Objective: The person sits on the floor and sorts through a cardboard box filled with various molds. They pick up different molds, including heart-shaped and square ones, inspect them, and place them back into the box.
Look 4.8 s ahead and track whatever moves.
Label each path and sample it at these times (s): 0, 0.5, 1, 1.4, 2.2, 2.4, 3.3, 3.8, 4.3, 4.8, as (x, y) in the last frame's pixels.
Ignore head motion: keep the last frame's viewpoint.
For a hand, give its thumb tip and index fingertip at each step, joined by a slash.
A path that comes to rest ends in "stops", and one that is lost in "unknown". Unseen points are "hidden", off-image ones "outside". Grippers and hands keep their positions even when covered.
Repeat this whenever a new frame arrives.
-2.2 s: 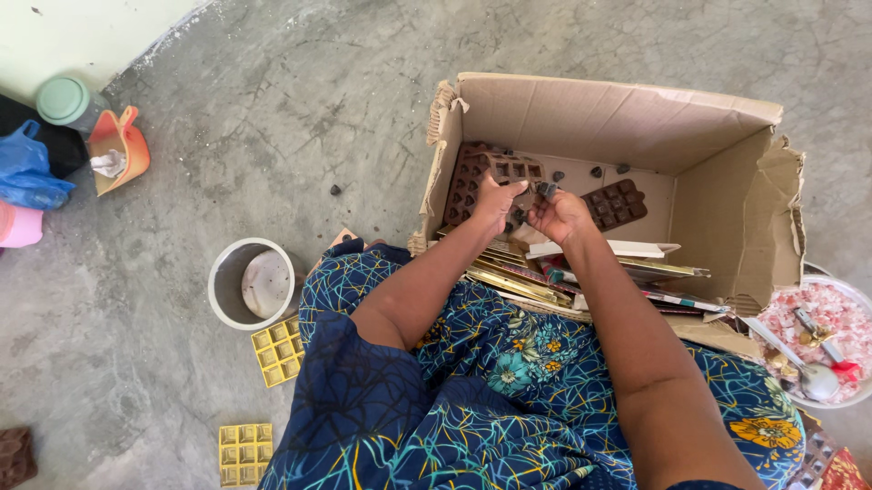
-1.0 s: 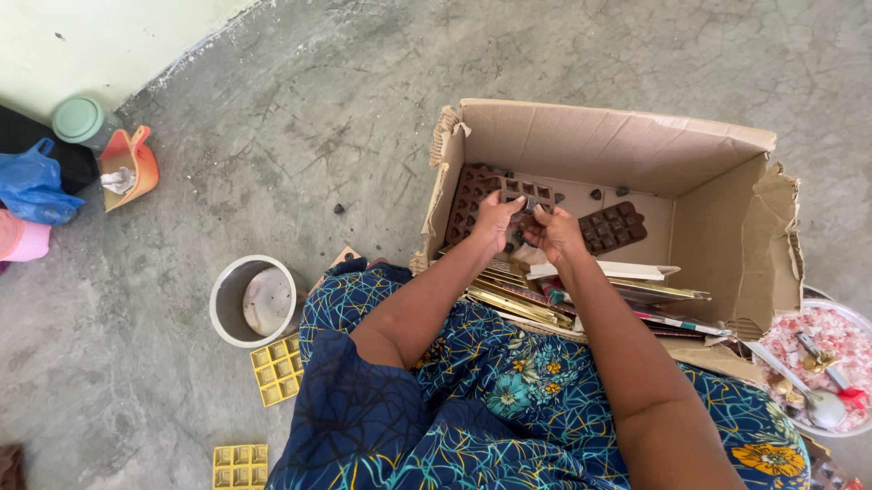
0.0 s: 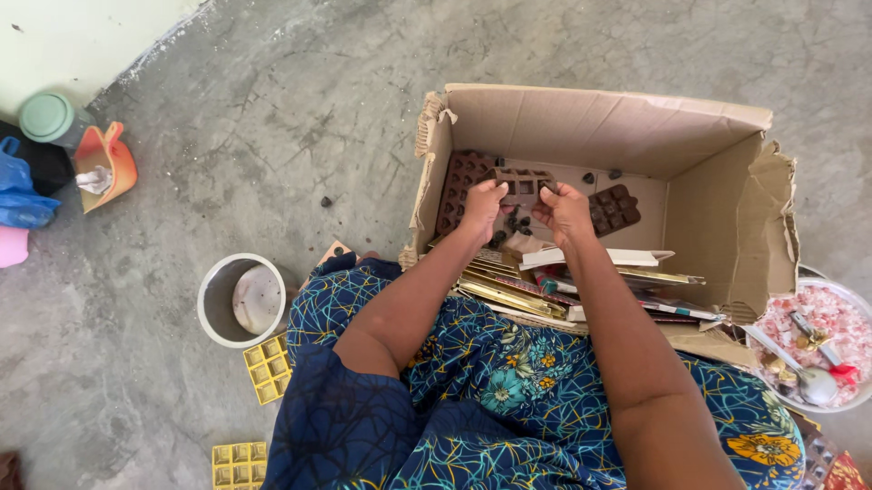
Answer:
brown square-cavity silicone mold: (523, 186) (525, 191) (526, 206) stops
brown square-cavity silicone mold: (608, 210) (608, 210) (608, 210) (608, 210) (608, 210) (606, 203) (583, 192) (547, 196) (516, 158) (522, 168)
left hand: (505, 185)/(512, 186) (510, 194)/(514, 196) (508, 194)/(493, 190) (533, 240)/(527, 228) (569, 307)/(565, 283) (569, 305)/(564, 283) (548, 225)/(549, 218) (546, 164)/(522, 162) (509, 148)/(509, 139) (503, 155)/(513, 150)
right hand: (543, 189)/(544, 189) (548, 189)/(550, 188) (556, 230)/(569, 232) (537, 280)/(542, 282) (607, 224)/(610, 233) (613, 214)/(619, 227) (596, 173)/(603, 175) (556, 174)/(561, 167) (589, 184)/(592, 178) (570, 173)/(574, 164)

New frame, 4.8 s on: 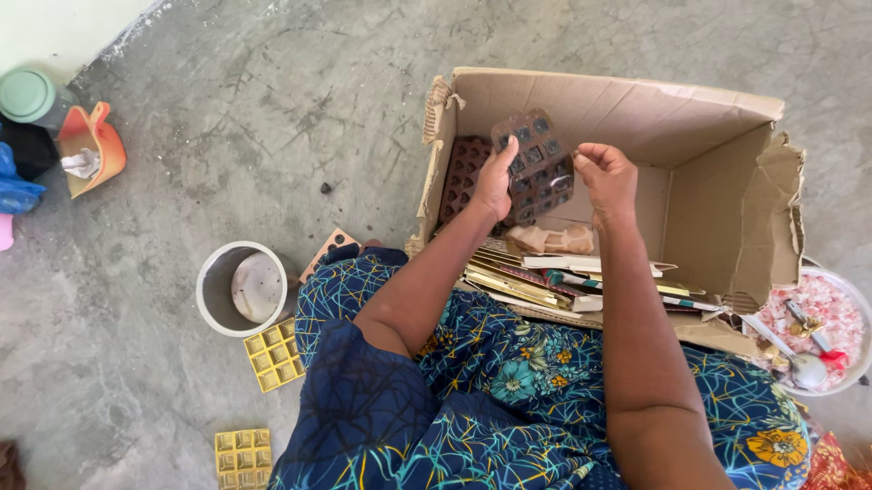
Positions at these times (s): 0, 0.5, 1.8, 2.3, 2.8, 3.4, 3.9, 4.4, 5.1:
left hand: (511, 138)/(519, 133) (538, 163)/(538, 151) (541, 159)/(535, 144) (536, 159)/(531, 147) (527, 159)/(522, 145) (537, 170)/(532, 155) (535, 172)/(532, 161) (525, 167)/(519, 156) (525, 171)/(521, 160)
right hand: (578, 157)/(582, 148) (569, 168)/(570, 158) (554, 164)/(557, 151) (560, 163)/(555, 151) (570, 167)/(570, 143) (559, 168)/(564, 157) (559, 171)/(562, 162) (525, 178)/(539, 166) (578, 161)/(582, 150)

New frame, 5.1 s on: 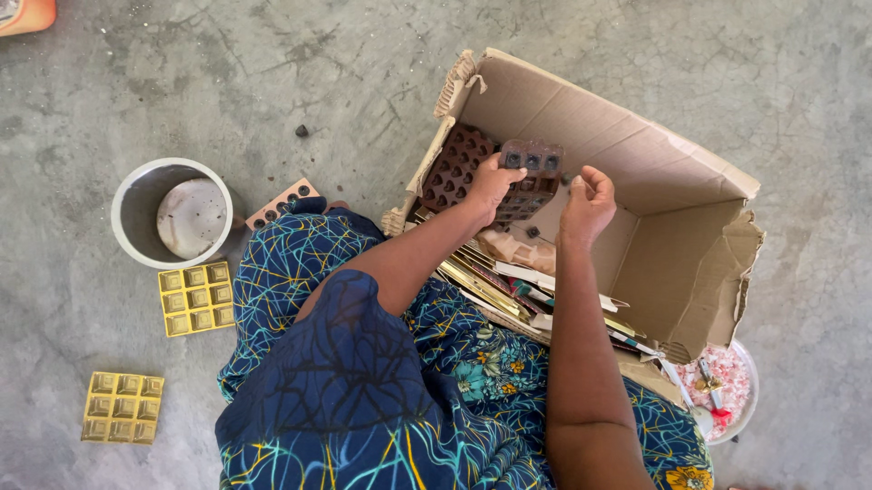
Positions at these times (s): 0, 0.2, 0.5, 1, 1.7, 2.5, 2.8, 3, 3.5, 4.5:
brown square-cavity silicone mold: (533, 163) (540, 174) (540, 176) (540, 184) (539, 186) (541, 175) (539, 176) (534, 171) (537, 169) (551, 170)
right hand: (578, 178)/(584, 169) (568, 174)/(572, 165) (569, 178)/(569, 174) (565, 177)/(562, 175) (584, 185)/(566, 178) (555, 177)/(555, 180) (558, 176)/(563, 169) (542, 177)/(556, 164) (558, 171)/(578, 161) (567, 173)/(576, 172)

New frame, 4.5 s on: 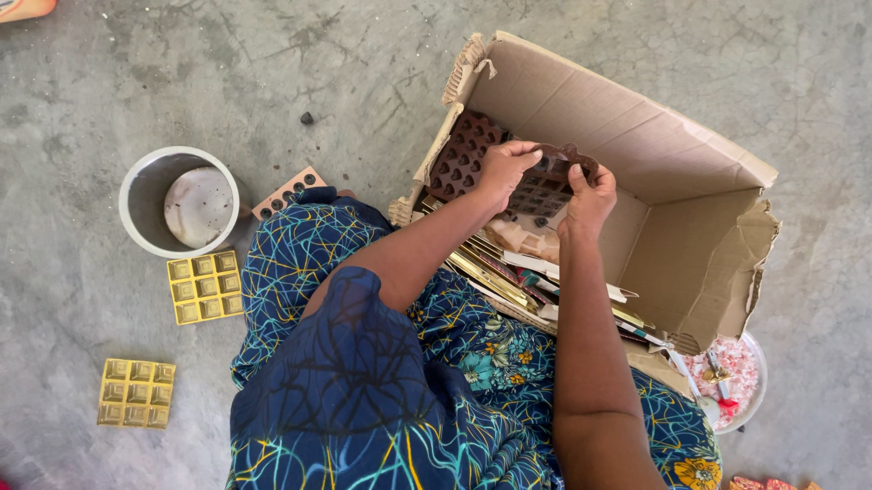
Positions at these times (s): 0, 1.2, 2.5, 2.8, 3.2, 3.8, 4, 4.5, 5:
brown square-cavity silicone mold: (559, 162) (545, 161) (548, 155) (557, 165) (563, 158) (561, 150) (554, 158) (549, 155) (543, 154)
left hand: (539, 154)/(544, 151) (535, 152)/(535, 155) (525, 135)/(524, 139) (535, 136)/(535, 143) (542, 148)/(542, 152) (531, 146)/(532, 159) (532, 147)/(530, 162) (529, 147)/(529, 159) (520, 136)/(523, 149)
right hand: (575, 165)/(584, 164) (554, 163)/(560, 158) (547, 177)/(562, 163) (549, 177)/(562, 163) (564, 165)/(571, 159) (556, 171)/(600, 154) (549, 168)/(582, 153) (552, 168)/(563, 159) (565, 166)/(582, 156)

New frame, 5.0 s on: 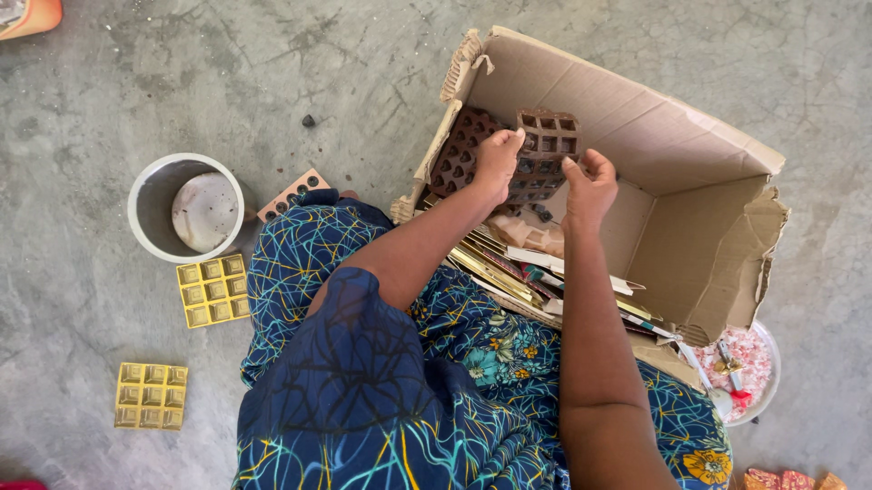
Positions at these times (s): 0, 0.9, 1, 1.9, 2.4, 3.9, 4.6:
left hand: (521, 132)/(525, 145) (544, 148)/(544, 147) (543, 148)/(544, 147) (538, 150)/(533, 148) (535, 144)/(533, 143) (526, 141)/(520, 137) (540, 155)/(531, 142)
right hand: (567, 161)/(584, 150) (569, 159)/(570, 152) (567, 160)/(570, 153) (544, 169)/(552, 147) (593, 159)/(604, 151) (567, 166)/(560, 162) (566, 170)/(566, 153)

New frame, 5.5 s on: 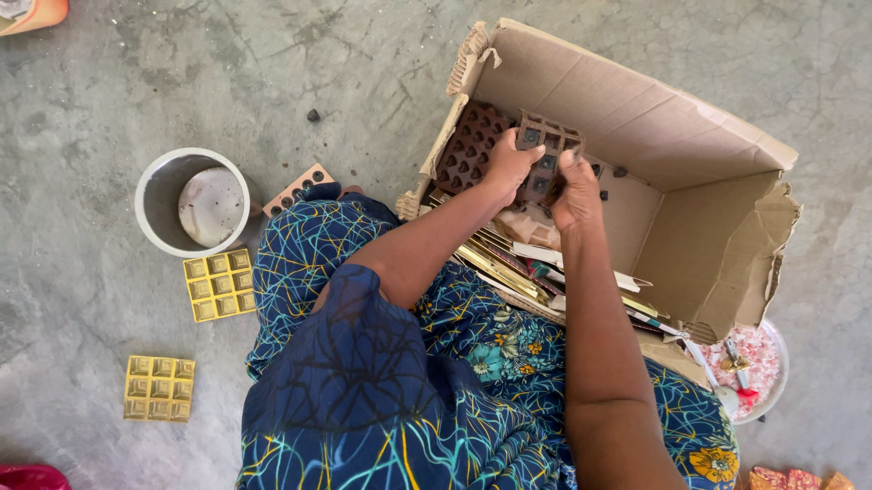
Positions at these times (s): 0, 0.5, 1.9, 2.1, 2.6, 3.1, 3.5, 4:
left hand: (543, 147)/(533, 133) (532, 141)/(517, 126) (543, 145)/(542, 149) (541, 144)/(544, 150) (527, 136)/(536, 143) (551, 151)/(535, 141) (548, 154)/(533, 136) (551, 162)/(534, 141)
right hand: (571, 152)/(563, 145) (580, 152)/(576, 149) (573, 159)/(579, 155) (574, 160)/(580, 156) (572, 159)/(576, 156) (568, 160)/(579, 156) (566, 159)/(577, 154) (565, 168)/(592, 161)

